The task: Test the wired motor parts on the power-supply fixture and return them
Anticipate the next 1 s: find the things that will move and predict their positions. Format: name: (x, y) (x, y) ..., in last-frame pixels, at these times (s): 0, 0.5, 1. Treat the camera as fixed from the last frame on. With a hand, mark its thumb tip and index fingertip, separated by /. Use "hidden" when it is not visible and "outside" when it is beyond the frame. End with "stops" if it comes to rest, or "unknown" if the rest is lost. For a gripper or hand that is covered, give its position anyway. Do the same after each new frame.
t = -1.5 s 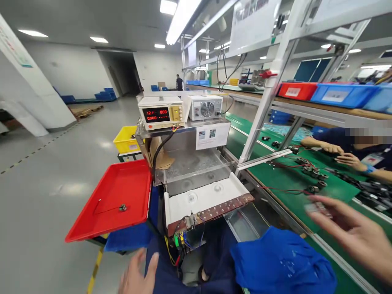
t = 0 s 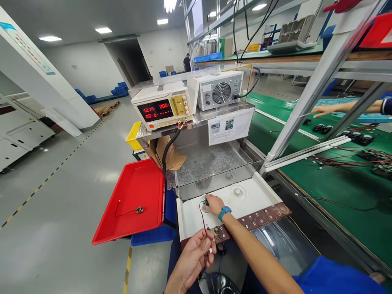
left hand: (212, 236)/(211, 237) (210, 219)/(209, 216) (220, 216)/(214, 220)

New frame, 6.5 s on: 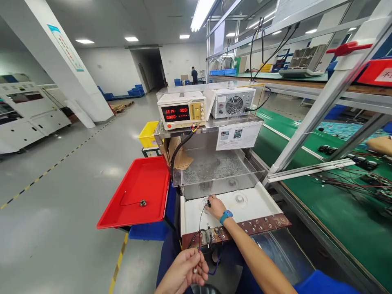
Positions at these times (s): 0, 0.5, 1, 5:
left hand: (202, 251)/(202, 260) (215, 222)/(216, 228) (221, 217)/(216, 222) unknown
right hand: (207, 206)/(208, 203) (207, 208)/(209, 203) (207, 207)/(209, 201) outside

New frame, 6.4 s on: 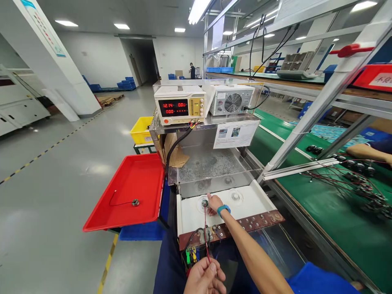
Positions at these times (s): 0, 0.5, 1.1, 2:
left hand: (216, 261)/(218, 267) (218, 213)/(218, 219) (220, 215)/(213, 223) (221, 216)/(213, 222)
right hand: (207, 194)/(205, 205) (205, 205)/(204, 200) stops

